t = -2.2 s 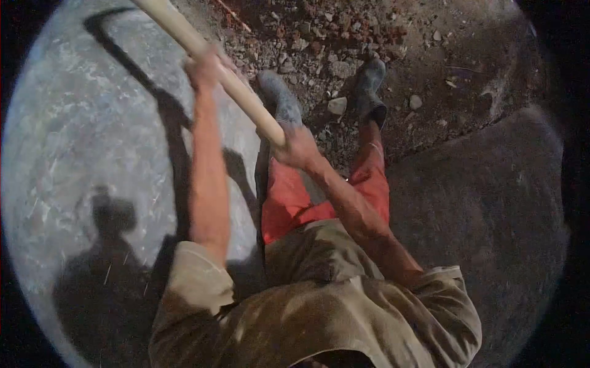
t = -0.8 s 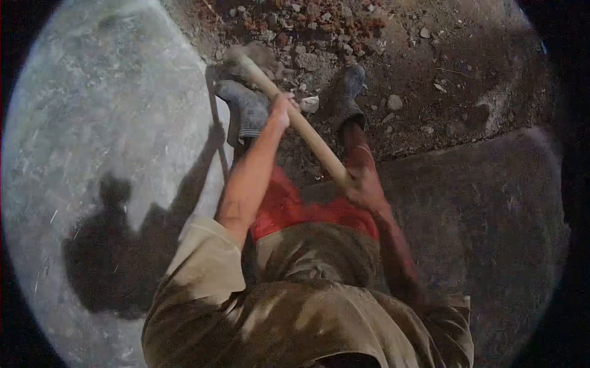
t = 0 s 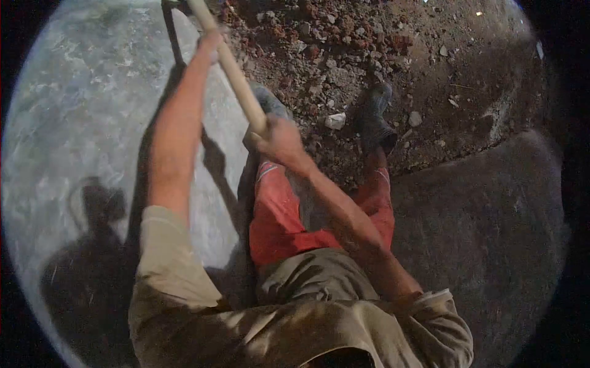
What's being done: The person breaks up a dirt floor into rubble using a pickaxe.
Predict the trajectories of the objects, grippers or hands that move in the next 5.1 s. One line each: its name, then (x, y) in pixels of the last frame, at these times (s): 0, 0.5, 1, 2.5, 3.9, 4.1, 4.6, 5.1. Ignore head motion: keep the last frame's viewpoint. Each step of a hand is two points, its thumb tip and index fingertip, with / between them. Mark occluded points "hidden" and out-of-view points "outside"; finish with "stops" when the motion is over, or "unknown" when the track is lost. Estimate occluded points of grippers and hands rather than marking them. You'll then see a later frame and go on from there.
wooden-handled pickaxe (hoe): (215, 39) (235, 71) (324, 125) (244, 107) (408, 114) (354, 151) (288, 143) (354, 147)
left hand: (226, 29)/(231, 32) (245, 57)/(244, 64) (324, 115)/(324, 122) (263, 108)/(264, 115) (430, 139)/(430, 146) (383, 80)/(370, 85) (297, 138)/(303, 151) (364, 137)/(366, 142)
right hand: (254, 138)/(268, 126) (258, 160)/(261, 159) (375, 199)/(374, 197) (304, 203)/(314, 197) (412, 220)/(417, 203) (369, 225)/(368, 200) (311, 197)/(315, 195) (412, 242)/(413, 233)

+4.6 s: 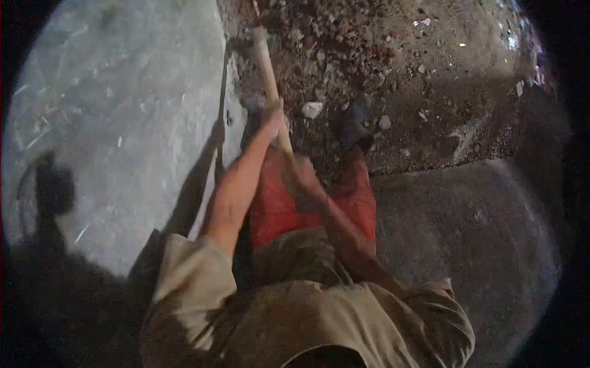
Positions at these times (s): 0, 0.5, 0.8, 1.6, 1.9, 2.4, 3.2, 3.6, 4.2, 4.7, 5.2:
wooden-handled pickaxe (hoe): (273, 99) (334, 108) (368, 123) (281, 126) (327, 129) (330, 94) (280, 39) (281, 63) (266, 56) (268, 89) (268, 94)
left hand: (282, 97)/(283, 112) (343, 105)/(344, 111) (389, 128)/(387, 136) (299, 143)/(300, 149) (336, 122)/(335, 129) (344, 92)/(341, 96) (281, 31)/(279, 33) (282, 56)/(283, 61) (273, 52)/(272, 57) (279, 90)/(281, 95) (282, 103)/(275, 104)
right hand: (285, 152)/(288, 156) (386, 204)/(385, 201) (395, 234)/(399, 228) (303, 192)/(311, 186) (376, 204)/(379, 194) (364, 204)/(370, 193) (333, 91)/(335, 83) (338, 124)/(339, 118) (314, 131)/(320, 123) (311, 169)/(316, 161) (306, 187)/(308, 181)

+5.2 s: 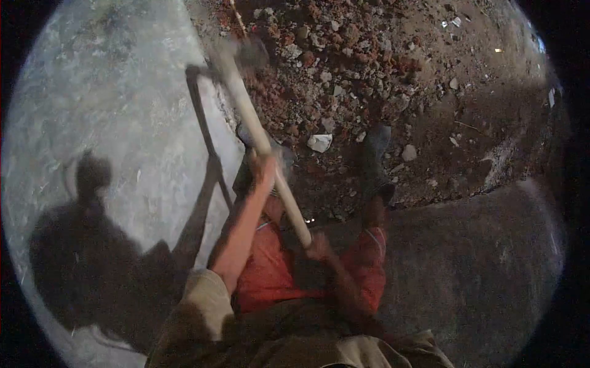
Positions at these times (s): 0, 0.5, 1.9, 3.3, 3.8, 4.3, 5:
wooden-handled pickaxe (hoe): (258, 136) (259, 76) (275, 129) (285, 148) (314, 181) (298, 169) (373, 193)
left hand: (274, 150)/(267, 148) (266, 66)/(259, 69) (282, 119)/(281, 125) (298, 148)/(295, 151) (329, 184)/(327, 189) (299, 155)/(299, 160) (375, 213)/(371, 211)
right hand: (305, 245)/(309, 236) (285, 185)/(289, 176) (314, 234)/(317, 222) (331, 252)/(335, 242) (348, 286)/(355, 273) (334, 261)/(340, 248) (390, 300)/(402, 289)

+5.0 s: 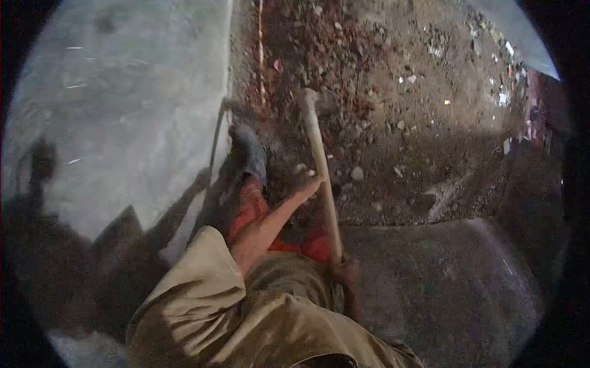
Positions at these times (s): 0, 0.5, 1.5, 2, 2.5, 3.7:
wooden-handled pickaxe (hoe): (321, 166) (330, 145) (403, 161) (401, 158) (399, 155) (386, 196)
left hand: (321, 177)/(318, 179) (155, 197)/(156, 192) unknown
right hand: (332, 261)/(343, 256) (337, 194)/(352, 190) (434, 187)/(431, 182) unknown

